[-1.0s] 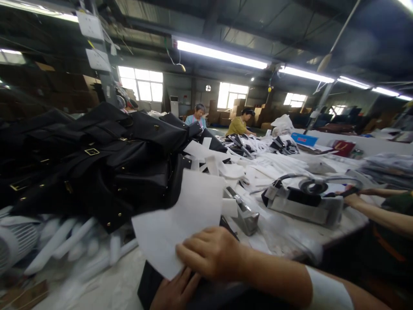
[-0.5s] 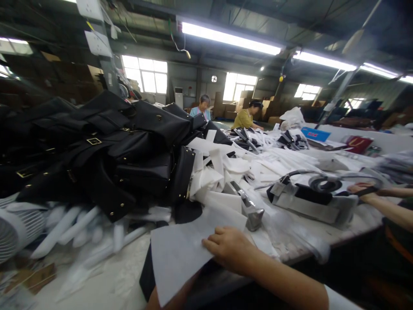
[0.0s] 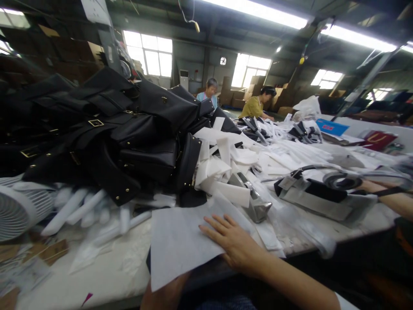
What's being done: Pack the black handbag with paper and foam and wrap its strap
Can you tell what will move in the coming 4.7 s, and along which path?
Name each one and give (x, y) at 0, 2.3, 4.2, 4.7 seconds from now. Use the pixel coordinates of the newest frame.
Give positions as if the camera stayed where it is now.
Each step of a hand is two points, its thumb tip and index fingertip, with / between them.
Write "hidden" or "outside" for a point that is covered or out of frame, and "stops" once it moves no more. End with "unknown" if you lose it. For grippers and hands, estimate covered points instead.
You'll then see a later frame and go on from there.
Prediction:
white foam sheet: (190, 239) (192, 237) (197, 224) (208, 199)
black handbag: (195, 269) (194, 265) hidden (202, 244)
right hand: (222, 255)/(201, 228) (211, 256)/(202, 226) (206, 266)/(198, 220) (223, 212)/(210, 212)

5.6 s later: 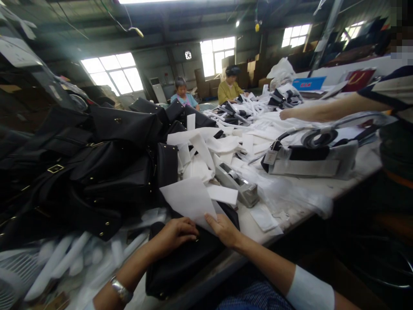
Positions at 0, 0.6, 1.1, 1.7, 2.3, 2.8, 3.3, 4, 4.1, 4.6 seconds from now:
white foam sheet: (191, 201) (191, 209) (182, 240) (182, 236) (186, 235) stops
left hand: (197, 236)/(200, 240) (184, 277)/(197, 262) (187, 287)/(196, 267) (187, 263)/(192, 243) (191, 256)/(193, 236) (190, 260)/(191, 236) (189, 264)/(193, 243) (190, 263)/(195, 244) stops
right hand: (205, 213)/(200, 225) (201, 221)/(195, 221) (194, 279)/(182, 240) (197, 279)/(183, 242) (203, 241)/(191, 234) (202, 256)/(191, 230) (205, 260)/(196, 239) (204, 258)/(195, 241) (203, 258)/(195, 242) (201, 254)/(191, 237)

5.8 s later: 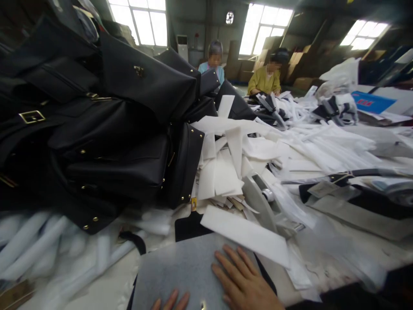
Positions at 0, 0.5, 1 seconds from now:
white foam sheet: (194, 277) (200, 263) (200, 274)
right hand: (222, 287)/(215, 266) (219, 288)/(216, 242) (217, 275)/(226, 261)

